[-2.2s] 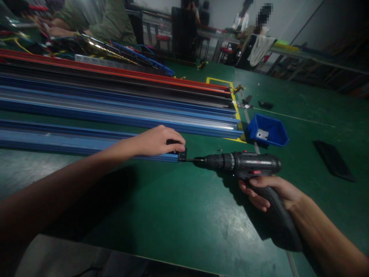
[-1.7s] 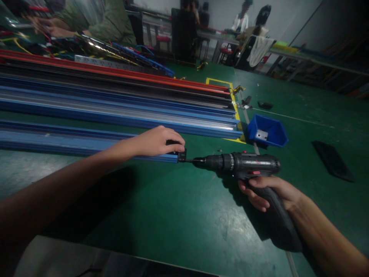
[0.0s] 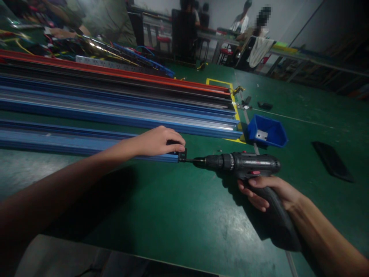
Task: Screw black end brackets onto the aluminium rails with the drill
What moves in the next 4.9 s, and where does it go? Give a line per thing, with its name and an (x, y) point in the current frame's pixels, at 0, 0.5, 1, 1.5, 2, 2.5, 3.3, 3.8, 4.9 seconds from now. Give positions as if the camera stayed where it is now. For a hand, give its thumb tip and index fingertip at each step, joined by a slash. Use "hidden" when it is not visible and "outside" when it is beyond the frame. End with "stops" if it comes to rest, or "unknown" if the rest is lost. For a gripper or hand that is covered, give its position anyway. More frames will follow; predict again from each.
right hand: (250, 182)/(242, 187) (250, 183)/(243, 187) (250, 183)/(241, 187) (250, 182)/(235, 184) (250, 184)/(242, 191) (250, 182)/(242, 189) (250, 183)/(244, 188) (250, 182)/(243, 188) (250, 182)/(240, 187)

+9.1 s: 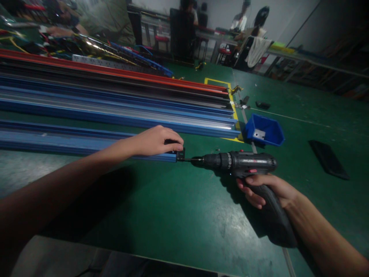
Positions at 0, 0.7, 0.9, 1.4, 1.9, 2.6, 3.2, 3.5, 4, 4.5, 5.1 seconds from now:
right hand: (247, 181)/(241, 186) (247, 180)/(238, 185) (247, 180)/(238, 185) (247, 180)/(238, 184) (246, 180)/(238, 185) (247, 181)/(233, 183) (247, 181)/(239, 186) stops

